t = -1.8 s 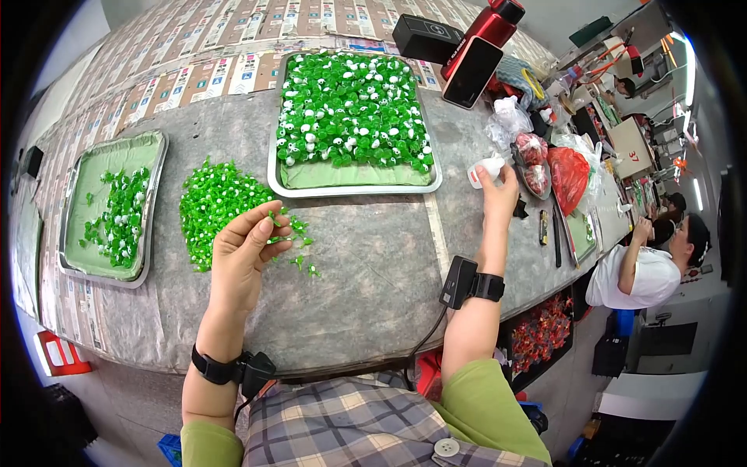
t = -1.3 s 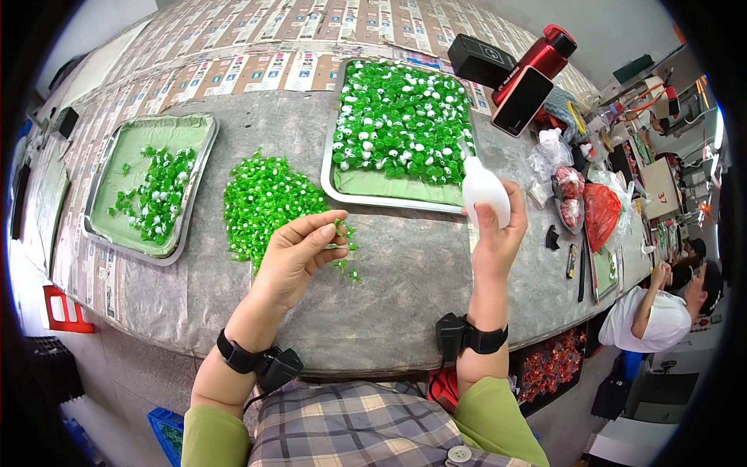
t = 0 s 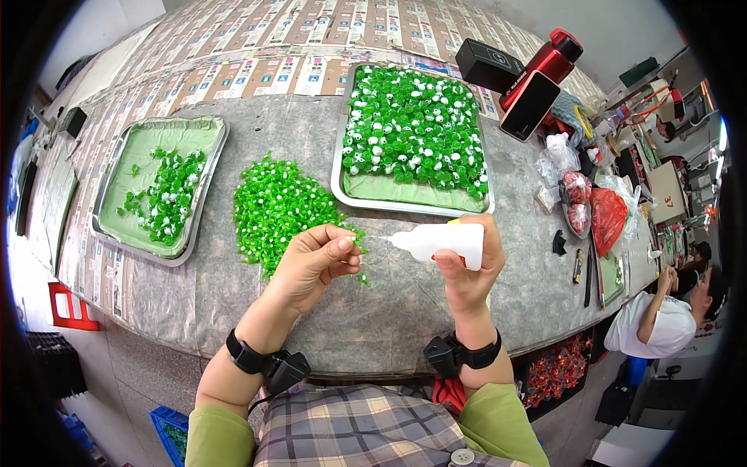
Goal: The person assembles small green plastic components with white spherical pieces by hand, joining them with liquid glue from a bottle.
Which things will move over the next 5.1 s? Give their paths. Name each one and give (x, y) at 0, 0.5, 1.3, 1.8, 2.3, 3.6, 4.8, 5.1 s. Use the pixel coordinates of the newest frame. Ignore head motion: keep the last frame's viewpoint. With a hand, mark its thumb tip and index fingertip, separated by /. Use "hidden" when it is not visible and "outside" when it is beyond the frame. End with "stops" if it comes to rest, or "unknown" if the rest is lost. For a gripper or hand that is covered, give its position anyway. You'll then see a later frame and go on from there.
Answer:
white glue bottle: (444, 244) (445, 245) (530, 186) (531, 202) stops
white ball piece with green base: hidden hidden hidden hidden (487, 181) (364, 242) (370, 243) (370, 247)
left hand: (345, 237)/(349, 239) (345, 239)/(346, 233) (338, 235)/(340, 226) (338, 233)/(339, 225) (342, 236)/(344, 229) (338, 231)/(344, 228) (356, 249)/(355, 243) (358, 255)/(356, 247)
right hand: (430, 254)/(452, 233) (435, 252)/(454, 233) (520, 189)/(532, 180) (534, 193)/(555, 188) (487, 189)/(497, 177) (373, 252)/(369, 233) stops

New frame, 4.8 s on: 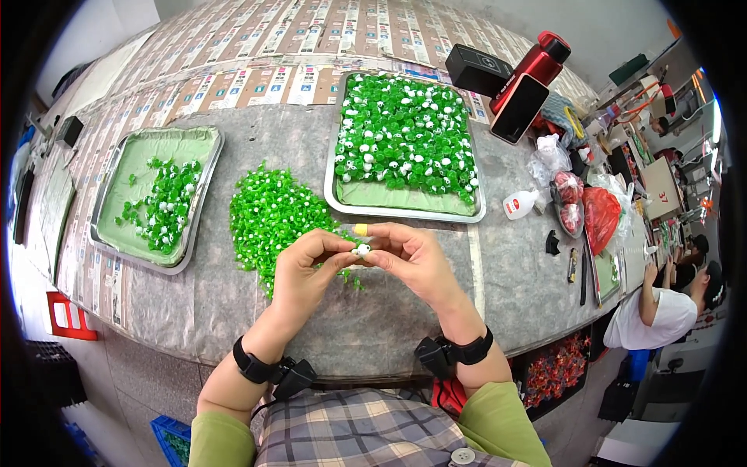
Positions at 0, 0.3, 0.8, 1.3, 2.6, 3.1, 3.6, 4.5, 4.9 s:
white glue bottle: (521, 204) (521, 204) (521, 204) (521, 204) (483, 196) (442, 244) (435, 247) (440, 243) (478, 210)
small green plastic sprig: (355, 246) (356, 251) (209, 185) hidden hidden hidden hidden hidden hidden
white ball piece with green base: (363, 249) (364, 252) (209, 179) hidden hidden hidden hidden hidden hidden
small green plastic sprig: (357, 284) (357, 284) (357, 280) (372, 252) (349, 236) (355, 245) (357, 246) (352, 243) (350, 243)
left hand: (350, 255)/(349, 248) (352, 260)/(350, 252) (210, 198)/(221, 190) (362, 259)/(365, 239) (337, 235)/(347, 226) (346, 244)/(348, 244) (347, 245)/(350, 245) (342, 242)/(343, 233) (339, 241)/(341, 232)
right hand: (373, 255)/(362, 237) (372, 256)/(360, 241) (368, 279)/(366, 266) (381, 248)/(384, 243) (483, 202)/(489, 190) (432, 260)/(457, 229) (425, 260)/(448, 230) (433, 253)/(453, 227) (479, 215)/(492, 200)

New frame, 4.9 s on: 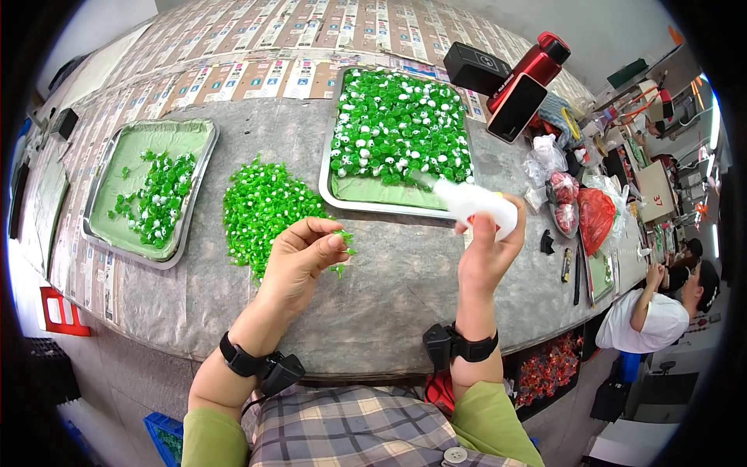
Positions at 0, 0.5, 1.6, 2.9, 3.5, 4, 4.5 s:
white glue bottle: (476, 207) (518, 202) stops
left hand: (334, 236)/(336, 227) (328, 234)/(329, 225) (346, 243)/(350, 237) (346, 246)/(343, 239) (347, 251)/(342, 244) (168, 193)/(182, 180) (344, 240)/(358, 249)
right hand: (477, 212)/(490, 197) (516, 196)/(533, 192) (371, 252)/(372, 221) (365, 246)/(362, 228) (368, 246)/(356, 234) (356, 252)/(361, 242) (362, 250)/(366, 239)

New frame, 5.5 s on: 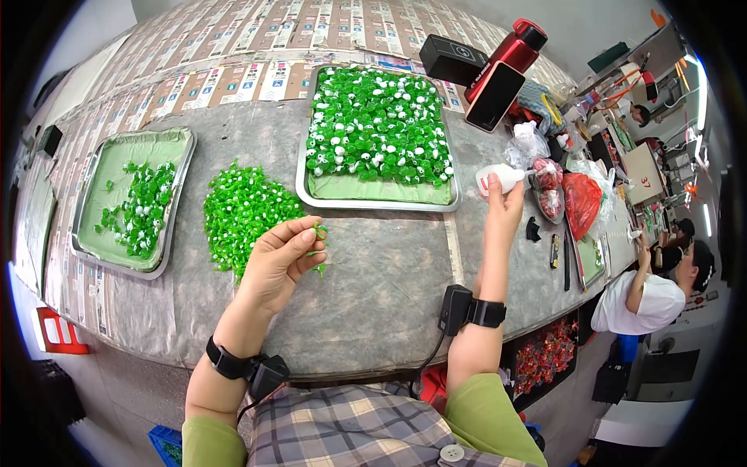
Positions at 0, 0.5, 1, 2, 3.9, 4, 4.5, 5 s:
white glue bottle: (500, 179) (420, 223) (402, 234) (408, 234) (496, 192) stops
small green plastic sprig: (320, 231) (323, 234) (322, 234) (322, 234) (324, 236) (324, 237) (329, 236) (330, 243)
white ball piece with green base: hidden hidden hidden hidden (380, 206) (369, 215) (338, 234) (338, 242)
right hand: (493, 174)/(498, 172) (410, 236)/(439, 204) (386, 247)/(416, 218) (396, 242)/(421, 217) (388, 211)/(385, 195) (375, 220)/(371, 203) (347, 243)/(346, 225) (346, 250)/(337, 228)

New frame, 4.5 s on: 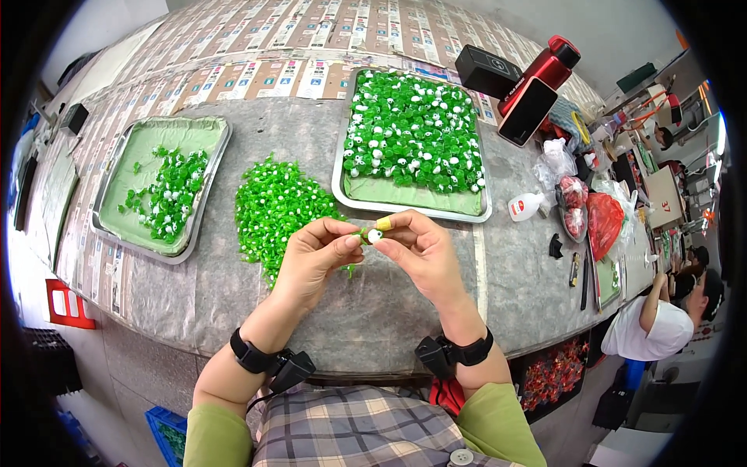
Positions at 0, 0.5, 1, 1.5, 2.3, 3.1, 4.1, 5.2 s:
white glue bottle: (525, 207) (525, 207) (525, 207) (525, 207) (528, 207) (451, 235) (441, 239) (447, 237)
white ball piece with green base: (373, 236) (372, 244) (358, 225) hidden hidden hidden hidden hidden
small green plastic sprig: hidden hidden hidden (359, 236) (347, 225) (356, 234) stops
left hand: (350, 237)/(353, 231) (359, 249)/(356, 240) (344, 233)/(341, 228) (269, 189)/(288, 181) (337, 226)/(347, 213) (347, 235)/(347, 231) (344, 233)/(348, 236) (344, 233)/(345, 225)
right hand: (382, 245)/(382, 228) (379, 252)/(372, 230) (381, 235)/(375, 222) (365, 243)/(373, 236) (524, 200)/(542, 197) (448, 253)/(473, 221) (429, 250)/(457, 227) (447, 242)/(466, 225)

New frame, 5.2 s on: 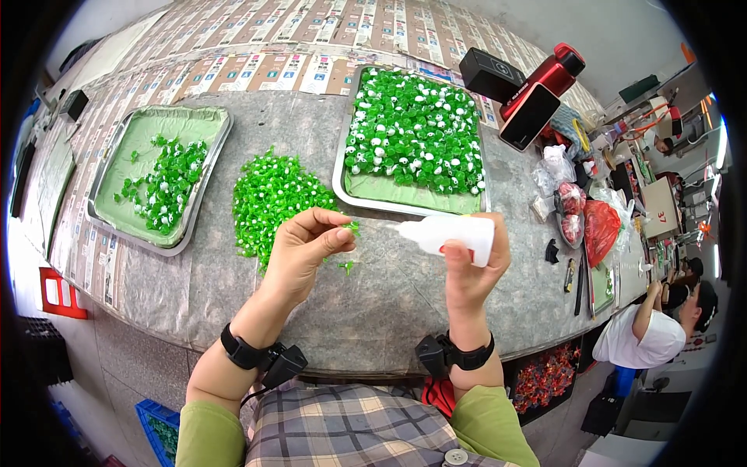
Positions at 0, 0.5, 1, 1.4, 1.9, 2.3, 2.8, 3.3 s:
white glue bottle: (452, 237) (525, 211) stops
small green plastic sprig: (353, 229) (347, 225) (348, 224) (354, 232) (354, 231) (353, 230) (358, 231) (361, 243)
white ball piece with green base: hidden hidden (480, 185) (449, 201) (366, 234) (365, 236) (366, 234) (369, 243)
left hand: (344, 230)/(344, 222) (336, 225)/(337, 219) (336, 225)/(337, 219) (343, 233)/(346, 227) (344, 229)/(348, 225) (341, 227)/(344, 221) (349, 237)/(349, 231) (353, 250)/(353, 244)
right hand: (448, 242)/(467, 226) (519, 205)/(530, 202) (481, 188)/(490, 175) (450, 201)/(455, 180) (373, 236)/(366, 220) (375, 242)/(366, 227) (374, 243)/(372, 224) (375, 248)/(367, 230)

